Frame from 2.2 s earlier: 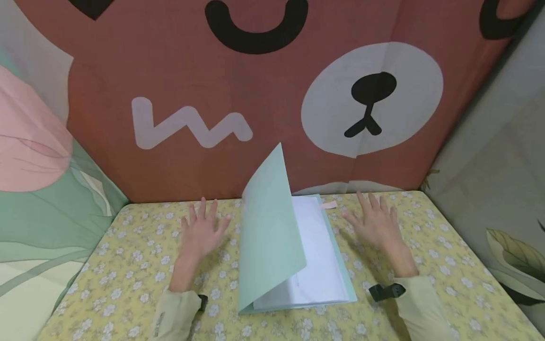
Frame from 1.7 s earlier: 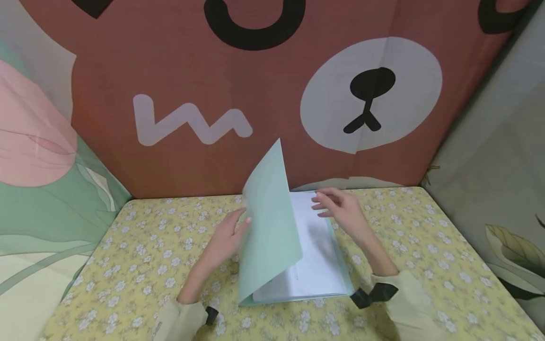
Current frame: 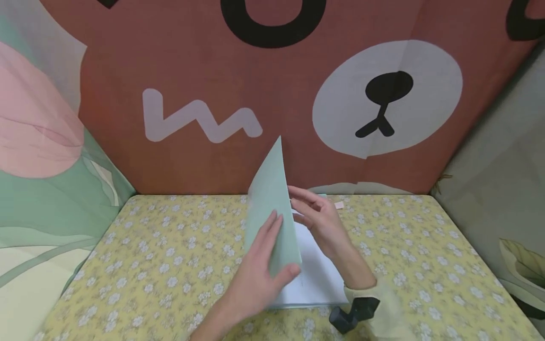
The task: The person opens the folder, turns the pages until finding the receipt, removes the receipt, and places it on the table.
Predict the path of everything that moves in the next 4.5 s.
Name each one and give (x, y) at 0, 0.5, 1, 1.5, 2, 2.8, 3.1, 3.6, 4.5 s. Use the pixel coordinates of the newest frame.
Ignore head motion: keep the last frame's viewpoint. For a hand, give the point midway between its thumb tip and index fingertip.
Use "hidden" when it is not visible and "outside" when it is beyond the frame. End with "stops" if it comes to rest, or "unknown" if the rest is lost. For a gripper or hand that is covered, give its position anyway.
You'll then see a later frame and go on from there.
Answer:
mint green folder: (272, 232) (264, 225) (248, 240) (244, 245) stops
white page with a narrow printed table: (311, 265) (311, 265) (311, 265) (311, 265) (311, 265) (311, 265) (311, 265) (311, 265) (295, 239)
left hand: (294, 237) (269, 240) (206, 226) (174, 226) (207, 236) (279, 263) (280, 265) (278, 267) (286, 280)
right hand: (292, 196) (284, 199) (309, 186) (330, 182) (336, 191) (321, 201) (318, 203) (318, 204) (326, 197)

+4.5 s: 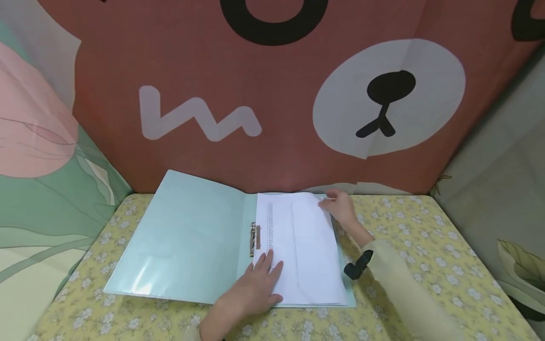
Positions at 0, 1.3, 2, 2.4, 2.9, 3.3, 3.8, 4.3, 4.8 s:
white page with a narrow printed table: (298, 246) (298, 243) (295, 238) (286, 235) (270, 227) (254, 233) (234, 232) (229, 231) (225, 242)
left hand: (285, 282) (280, 292) (285, 284) (295, 275) (276, 266) (251, 274) (217, 263) (189, 247) (191, 269)
right hand: (326, 198) (324, 191) (313, 179) (300, 174) (293, 170) (288, 173) (299, 179) (313, 186) (326, 190)

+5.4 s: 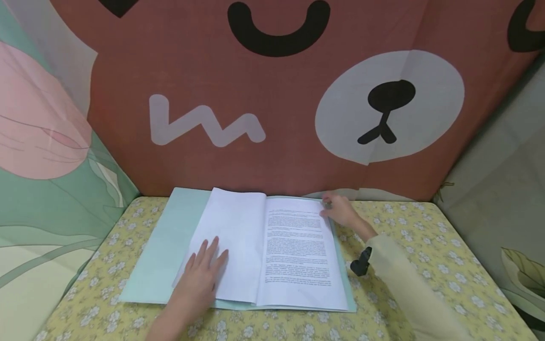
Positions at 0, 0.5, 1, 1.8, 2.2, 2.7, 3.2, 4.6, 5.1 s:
white page with dense paragraphs: (299, 251) (299, 251) (299, 251) (298, 250) (299, 248) (299, 248) (300, 247) (264, 243) (239, 246)
left hand: (222, 266) (260, 268) (266, 260) (265, 259) unknown
right hand: (324, 203) (324, 206) (323, 207) (322, 205) (328, 196) (326, 201) (323, 199) (277, 181) (258, 182)

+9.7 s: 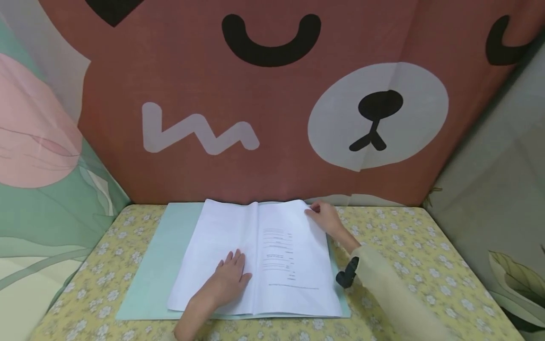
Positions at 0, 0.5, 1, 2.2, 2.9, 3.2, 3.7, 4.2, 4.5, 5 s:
white page with short text lines: (293, 256) (294, 254) (294, 253) (285, 249) (271, 247) (256, 248) (243, 251) (232, 253) (225, 254) (222, 255)
right hand: (311, 210) (318, 200) (314, 198) (286, 190) (267, 187) (260, 185) (257, 184) (287, 191) (306, 201) (317, 212)

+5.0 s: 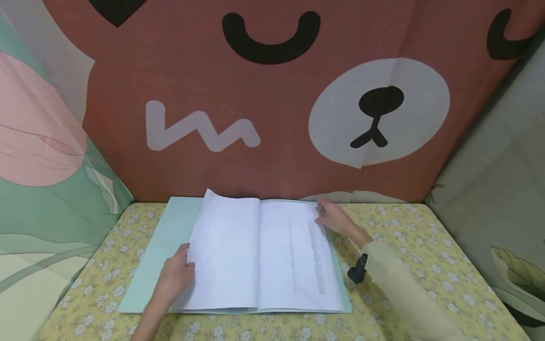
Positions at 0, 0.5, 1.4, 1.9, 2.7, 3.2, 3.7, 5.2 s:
left hand: (190, 254) (189, 256) (257, 267) (255, 267) unknown
right hand: (318, 210) (318, 211) (314, 212) (315, 202) (315, 202) (318, 197) (319, 194) (307, 192)

